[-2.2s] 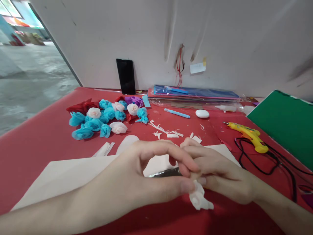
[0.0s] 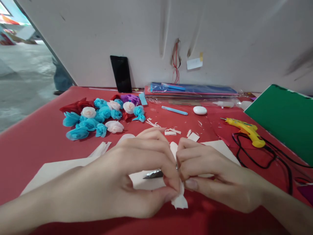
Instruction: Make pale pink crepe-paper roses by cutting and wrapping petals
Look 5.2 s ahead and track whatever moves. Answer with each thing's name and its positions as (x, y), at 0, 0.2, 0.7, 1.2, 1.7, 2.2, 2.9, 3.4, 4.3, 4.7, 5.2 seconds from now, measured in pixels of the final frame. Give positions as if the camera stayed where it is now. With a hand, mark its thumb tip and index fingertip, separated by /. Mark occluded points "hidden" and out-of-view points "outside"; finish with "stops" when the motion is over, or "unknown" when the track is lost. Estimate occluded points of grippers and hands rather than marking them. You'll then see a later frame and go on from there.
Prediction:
pale pink crepe-paper rose: (180, 199) (183, 195) (183, 196) (176, 168) (174, 179) (171, 179) (170, 185) (165, 196) (170, 191) (186, 200) (186, 199)
left hand: (166, 184)/(177, 198) (166, 187)/(175, 198) (182, 180)/(188, 202) (175, 152)/(181, 166) (183, 167)/(176, 175) (180, 164)/(186, 166) (180, 174)/(185, 173) (176, 188)/(182, 188) (182, 161)/(196, 175) (178, 184)/(183, 185) (181, 187)/(182, 194)
right hand: (178, 180)/(188, 201) (178, 180)/(192, 199) (183, 189)/(195, 201) (183, 179)/(185, 184) (182, 184)/(182, 189) (179, 185)/(186, 190) (179, 191)/(180, 194) (174, 197)/(171, 194) (175, 193)/(176, 195) (183, 190)/(191, 209) (180, 190)/(194, 207)

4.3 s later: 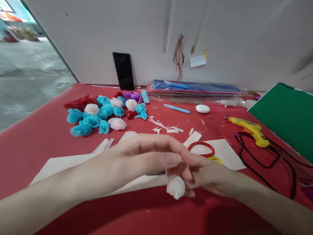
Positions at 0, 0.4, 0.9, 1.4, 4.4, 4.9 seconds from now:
pale pink crepe-paper rose: (176, 187) (192, 197) (192, 196) (175, 202) (184, 148) (181, 148)
left hand: (189, 157)/(204, 171) (185, 180)/(190, 182) (187, 183)/(188, 191) (177, 181)/(177, 195) unknown
right hand: (181, 190)/(181, 192) (189, 187)/(197, 206) (186, 187)/(200, 204) (188, 186)/(182, 210) (178, 153)/(184, 186) (177, 158)/(182, 185)

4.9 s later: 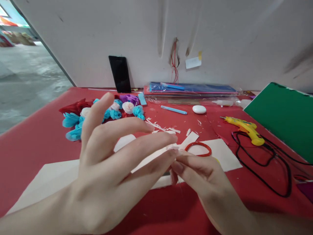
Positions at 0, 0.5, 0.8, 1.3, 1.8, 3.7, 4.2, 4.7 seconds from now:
pale pink crepe-paper rose: (173, 149) (174, 151) (170, 152) (172, 155) (170, 154) (174, 165) (173, 159) (169, 159)
left hand: (160, 148)/(171, 160) (162, 156)/(170, 155) (162, 152)/(169, 146) (164, 157)/(165, 162) (163, 153)/(157, 164) (158, 168)/(166, 164) unknown
right hand: (170, 160)/(174, 187) (169, 160)/(175, 187) (168, 158)/(173, 183) (165, 161)/(169, 188) (167, 163)/(174, 194) (186, 159)/(175, 166) (185, 156)/(173, 152) (183, 163)/(171, 152)

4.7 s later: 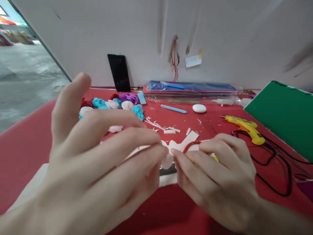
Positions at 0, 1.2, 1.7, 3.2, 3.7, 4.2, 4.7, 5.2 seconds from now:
pale pink crepe-paper rose: (168, 159) (161, 220) (164, 230) (155, 227) (159, 226) (159, 227) (156, 232) (157, 230)
left hand: (144, 163)/(162, 165) (150, 197)/(156, 221) (158, 221)/outside (160, 212)/(153, 227) (155, 232)/outside (166, 213)/(169, 228) (160, 218)/outside (149, 217)/outside
right hand: (182, 163)/(170, 152) (160, 207)/(168, 218) (161, 221)/outside (160, 210)/(163, 232) (162, 221)/outside (167, 211)/outside (160, 212)/outside (164, 213)/outside

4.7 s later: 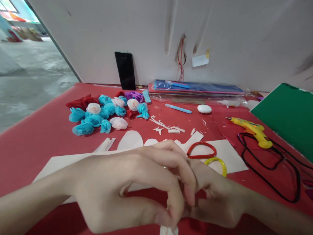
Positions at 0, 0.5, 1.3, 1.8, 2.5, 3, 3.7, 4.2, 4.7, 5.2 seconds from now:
pale pink crepe-paper rose: (169, 230) (169, 228) (170, 219) (175, 206) (170, 196) (173, 190) (194, 192) (186, 174) (180, 172) (180, 172)
left hand: (173, 216)/outside (160, 215)/outside (163, 199)/(177, 226) (176, 187)/(187, 213) (177, 224)/(178, 217) (172, 199)/(197, 176) (185, 186)/(206, 187) (189, 175)/(195, 169) (182, 178)/(193, 175) (192, 185)/(195, 173)
right hand: (170, 211)/(179, 234) (175, 212)/(180, 234) (175, 212)/(176, 230) (176, 199)/(176, 215) (178, 203)/(178, 227) (176, 172)/(175, 201) (173, 173)/(175, 186) (180, 170)/(177, 188) (187, 180)/(176, 219) (171, 183)/(180, 214)

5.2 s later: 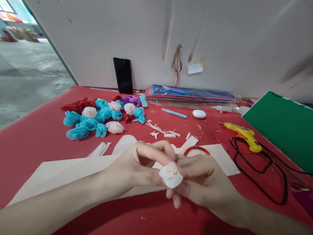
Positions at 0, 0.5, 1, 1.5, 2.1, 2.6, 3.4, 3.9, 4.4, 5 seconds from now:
pale pink crepe-paper rose: (171, 175) (172, 163) (171, 156) (177, 175) (179, 173) (180, 177) (178, 181) (176, 183) (181, 171) (180, 165)
left hand: (180, 186)/(184, 175) (181, 169)/(181, 174) (178, 160)/(179, 177) (177, 175)/(185, 178) (175, 169)/(183, 180) (186, 175)/(183, 185) (172, 178)/(176, 183) (169, 181)/(183, 184) (176, 177)/(184, 171) (182, 170)/(185, 179)
right hand: (162, 185)/(170, 215) (176, 165)/(178, 192) (167, 166)/(174, 195) (173, 170)/(172, 183) (178, 169)/(171, 180) (177, 174)/(172, 182) (173, 180)/(171, 177) (176, 181)/(172, 175) (178, 168)/(177, 188) (178, 182)/(178, 203)

